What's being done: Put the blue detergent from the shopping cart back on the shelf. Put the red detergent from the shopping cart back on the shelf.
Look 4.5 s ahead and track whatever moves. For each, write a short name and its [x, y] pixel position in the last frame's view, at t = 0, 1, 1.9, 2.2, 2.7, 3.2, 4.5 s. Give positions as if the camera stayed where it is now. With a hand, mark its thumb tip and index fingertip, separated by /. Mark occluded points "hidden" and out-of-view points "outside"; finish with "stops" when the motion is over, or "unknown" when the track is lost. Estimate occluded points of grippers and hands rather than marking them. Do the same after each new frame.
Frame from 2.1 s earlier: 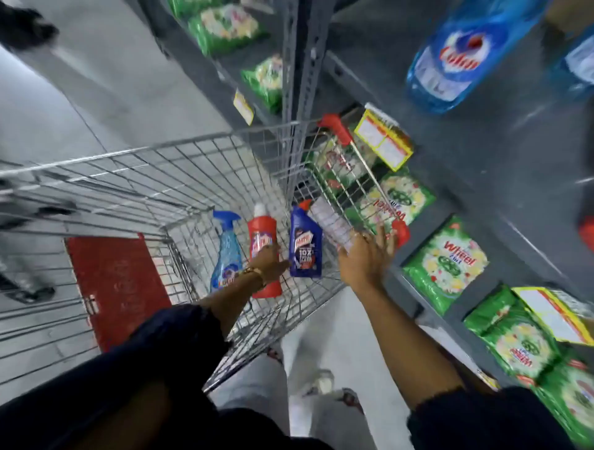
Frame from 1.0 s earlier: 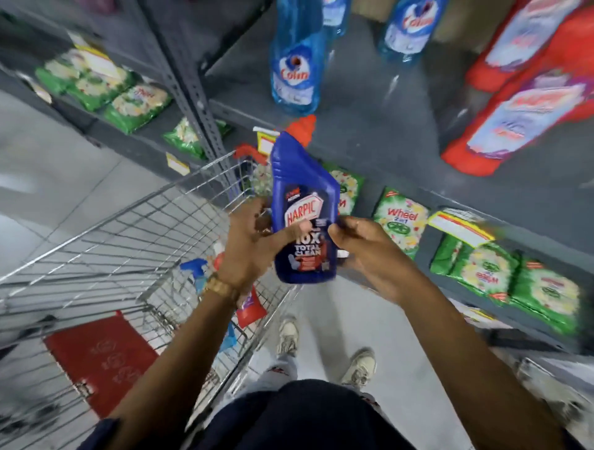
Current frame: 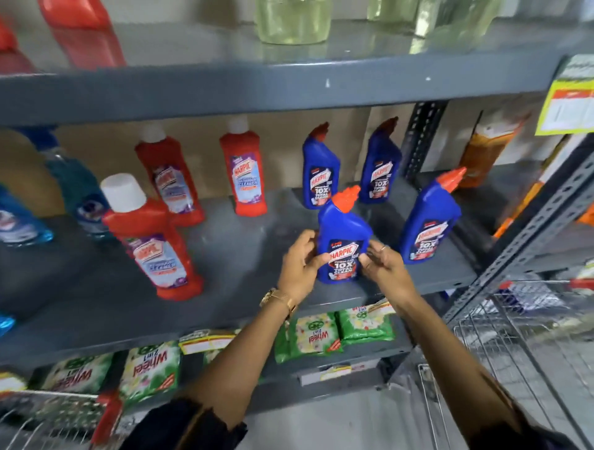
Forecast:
red Harpic bottle with white cap: outside outside outside outside [46, 441] [216, 312] [296, 228]
left hand: [329, 256]/[322, 242] [172, 363]/[184, 347] outside outside outside [166, 345]/[169, 322] outside
right hand: [360, 258]/[355, 243] [231, 346]/[227, 342] outside outside outside [214, 344]/[209, 328] outside

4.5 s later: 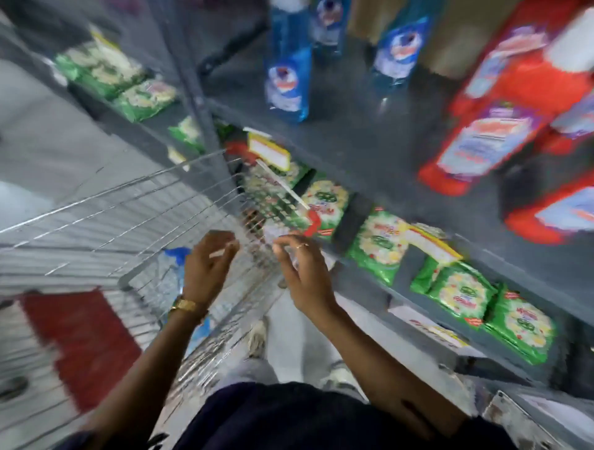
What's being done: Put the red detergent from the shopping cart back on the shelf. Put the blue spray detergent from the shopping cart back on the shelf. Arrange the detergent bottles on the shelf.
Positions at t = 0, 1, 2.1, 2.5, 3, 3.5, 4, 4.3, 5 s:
red Harpic bottle with white cap: [560, 212] [560, 212] [560, 212] [560, 212] [560, 212] [581, 184] [585, 187] [591, 186] outside
blue Colin spray bottle: [184, 283] [186, 276] [379, 79] [380, 73] [379, 77] stops
left hand: [236, 246]/[236, 241] [190, 292]/[182, 297] [353, 127]/[352, 98] [357, 116]/[356, 91] [359, 122]/[345, 86] [477, 203]/[431, 132] [398, 145]/[342, 101] [312, 121]/[260, 77] [297, 109]/[253, 67]
right hand: [278, 246]/[275, 246] [218, 266]/[223, 270] [377, 123]/[376, 104] [376, 110]/[382, 96] [382, 131]/[392, 118] [504, 201]/outside [511, 208]/[559, 221] [509, 203]/[550, 225] [504, 206]/[547, 222]

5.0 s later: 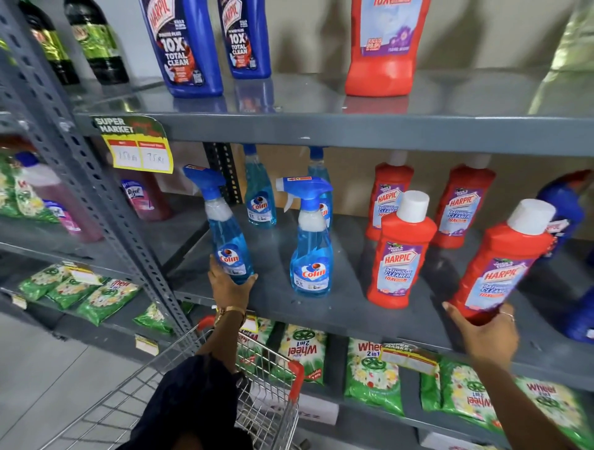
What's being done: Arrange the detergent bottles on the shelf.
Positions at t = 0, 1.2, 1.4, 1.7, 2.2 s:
left hand: [257, 277]/[214, 257] [340, 285]/[276, 266] [415, 314]/[346, 272] [416, 303]/[365, 270] [495, 365]/[457, 315]
right hand: [448, 306]/[487, 308] [446, 305]/[485, 304] [447, 305]/[484, 303] [447, 306]/[484, 303] [564, 309]/outside

